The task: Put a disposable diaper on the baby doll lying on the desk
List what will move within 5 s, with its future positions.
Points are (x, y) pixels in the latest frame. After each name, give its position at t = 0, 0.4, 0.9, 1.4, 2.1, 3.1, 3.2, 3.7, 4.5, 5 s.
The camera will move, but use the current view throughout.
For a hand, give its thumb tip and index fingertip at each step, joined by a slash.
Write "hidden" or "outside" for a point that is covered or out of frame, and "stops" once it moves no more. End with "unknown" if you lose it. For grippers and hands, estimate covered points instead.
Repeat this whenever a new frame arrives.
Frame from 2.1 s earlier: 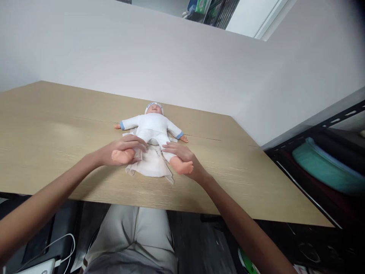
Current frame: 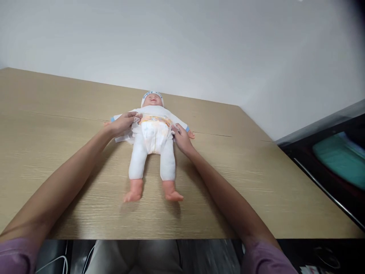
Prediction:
left hand: (146, 121)/(141, 123) (138, 109)/(141, 108) (172, 134)/(169, 128) (169, 138)/(170, 117) (148, 124)/(151, 120) (124, 134)/(119, 131) (124, 131)/(121, 126) (145, 116)/(145, 111) (135, 120)/(133, 118) (150, 157)/(143, 160)
right hand: (171, 125)/(169, 131) (178, 139)/(181, 138) (177, 139)/(183, 144) (166, 119)/(169, 126) (167, 139)/(161, 124) (138, 128)/(140, 113) (138, 128)/(140, 114) (144, 121)/(144, 108) (156, 123)/(149, 106) (162, 164)/(161, 164)

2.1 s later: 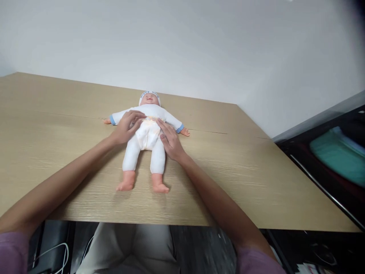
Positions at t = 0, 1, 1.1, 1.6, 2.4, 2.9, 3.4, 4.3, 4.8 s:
left hand: (142, 120)/(145, 117) (121, 131)/(117, 128) (121, 128)/(118, 123) (140, 113)/(140, 109) (131, 117)/(129, 115) (143, 150)/(137, 153) (144, 148)/(137, 150) (142, 147)/(130, 139) (145, 147)/(141, 144)
right hand: (160, 134)/(154, 120) (134, 125)/(136, 111) (134, 125)/(136, 111) (139, 118)/(139, 106) (149, 119)/(143, 103) (154, 157)/(153, 157) (149, 151)/(150, 150) (149, 149)/(158, 141) (149, 149)/(154, 151)

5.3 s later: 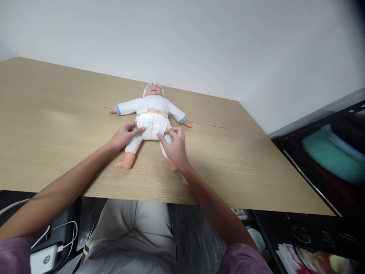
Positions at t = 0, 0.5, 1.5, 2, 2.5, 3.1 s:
baby doll in white outfit: (153, 116) (153, 116) (175, 171) outside (148, 272) outside
white disposable diaper: (152, 126) (152, 125) (187, 192) outside outside (165, 272)
left hand: (147, 129)/(147, 128) (129, 124)/(128, 118) (127, 171)/(118, 151) outside outside/(104, 259) outside/(158, 270)
right hand: (159, 134)/(161, 135) (179, 129)/(178, 124) (188, 133)/(184, 124) (162, 232)/(153, 212) (161, 240)/(159, 239) (162, 234)/(163, 230)

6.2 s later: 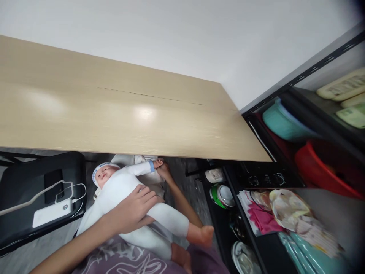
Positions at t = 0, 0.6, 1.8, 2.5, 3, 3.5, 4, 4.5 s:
baby doll in white outfit: (132, 207) (132, 207) (146, 201) (145, 138) (143, 120) (145, 101) (145, 91) (145, 89)
left hand: (155, 217)/(162, 203) (159, 226)/(166, 211) (106, 184)/(101, 163) (121, 124)/(114, 120) (123, 110)/(114, 106) (127, 93)/(118, 90) (130, 87)/(120, 80) (122, 89)/(115, 82)

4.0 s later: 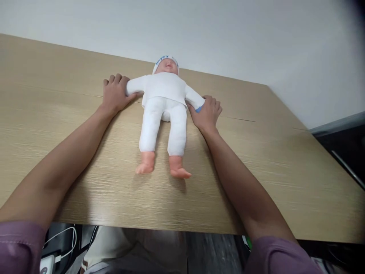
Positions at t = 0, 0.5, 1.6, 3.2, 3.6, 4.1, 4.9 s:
white disposable diaper: (168, 242) (168, 242) (168, 242) (162, 244) outside outside (151, 235)
left hand: (141, 93)/(128, 83) (129, 97)/(121, 86) (116, 100)/(118, 87) (164, 249)/(148, 237) outside outside/(139, 265) outside/(134, 250)
right hand: (190, 103)/(202, 99) (196, 111)/(204, 102) (203, 113)/(211, 97) unknown

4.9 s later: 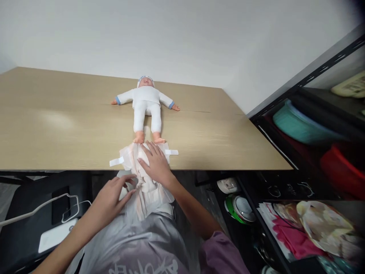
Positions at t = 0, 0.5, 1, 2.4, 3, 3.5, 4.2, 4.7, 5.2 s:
white disposable diaper: (145, 177) (146, 169) (147, 167) (146, 126) (146, 126) (146, 126) (147, 112) (147, 107) (147, 108)
left hand: (135, 187)/(136, 177) (142, 138)/(159, 136) (159, 127)/(164, 124) (160, 114)/(161, 106) (125, 132)/(137, 130) (128, 129)/(138, 131) (138, 104)/(137, 107) (142, 90)/(139, 97) (141, 92)/(139, 100)
right hand: (138, 158)/(141, 144) (138, 159)/(142, 145) (143, 152)/(140, 142) (153, 121)/(157, 105) (166, 131)/(158, 131) (168, 132)/(158, 130) (159, 109)/(157, 112) (152, 95)/(152, 99) unknown

